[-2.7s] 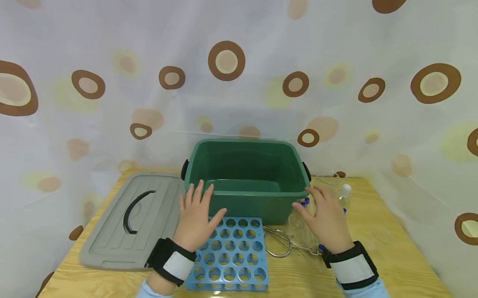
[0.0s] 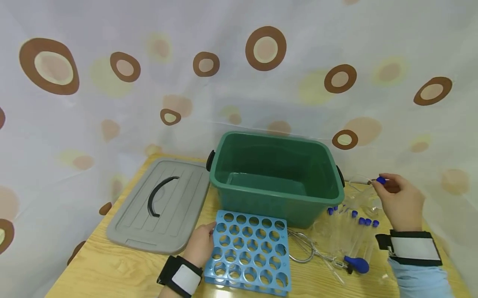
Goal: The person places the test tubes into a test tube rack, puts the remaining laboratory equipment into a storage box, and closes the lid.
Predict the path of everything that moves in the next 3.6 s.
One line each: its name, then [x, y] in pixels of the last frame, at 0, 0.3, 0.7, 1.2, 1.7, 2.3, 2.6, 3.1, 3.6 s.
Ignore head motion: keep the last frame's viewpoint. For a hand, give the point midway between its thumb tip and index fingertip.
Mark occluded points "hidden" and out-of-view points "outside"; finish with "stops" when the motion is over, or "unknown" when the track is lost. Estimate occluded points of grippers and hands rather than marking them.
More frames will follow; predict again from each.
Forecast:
clear test tube with blue cap: [364, 193] [368, 189] [313, 193] [246, 203] [230, 215] [226, 226] [226, 227] [226, 227] hidden
right hand: [376, 177] [383, 165] [329, 165] [255, 178] [236, 193] [231, 205] stops

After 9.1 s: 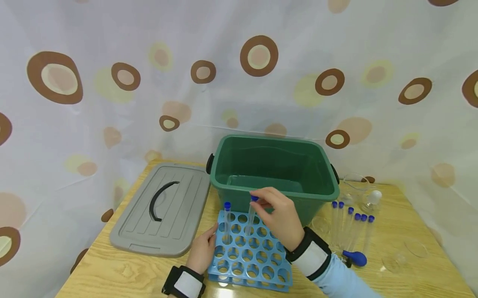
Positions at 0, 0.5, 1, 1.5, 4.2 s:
clear test tube with blue cap: [250, 219] [241, 229] stops
right hand: [256, 198] [245, 211] [246, 212] [255, 212] [337, 194]

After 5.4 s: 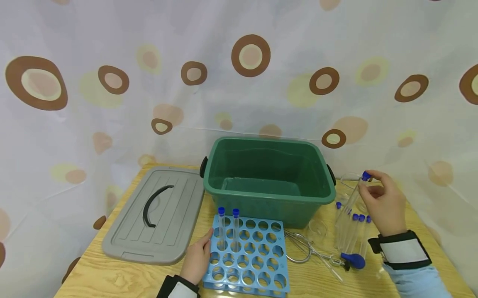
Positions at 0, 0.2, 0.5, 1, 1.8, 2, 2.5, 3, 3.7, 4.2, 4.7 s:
clear test tube with blue cap: [351, 199] [350, 200] [337, 202] [326, 204] [274, 218] [266, 223] [255, 230] [253, 234] stops
right hand: [362, 176] [362, 175] [351, 177] [337, 177] [282, 197] [273, 201] [261, 209] [256, 212] [258, 214] [326, 204] unknown

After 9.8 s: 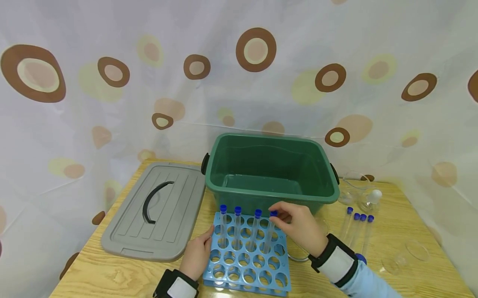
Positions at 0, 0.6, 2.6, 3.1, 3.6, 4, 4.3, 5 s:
clear test tube with blue cap: [344, 229] [344, 229] [344, 229] [343, 228] [342, 226] [354, 218] [361, 207] [338, 203]

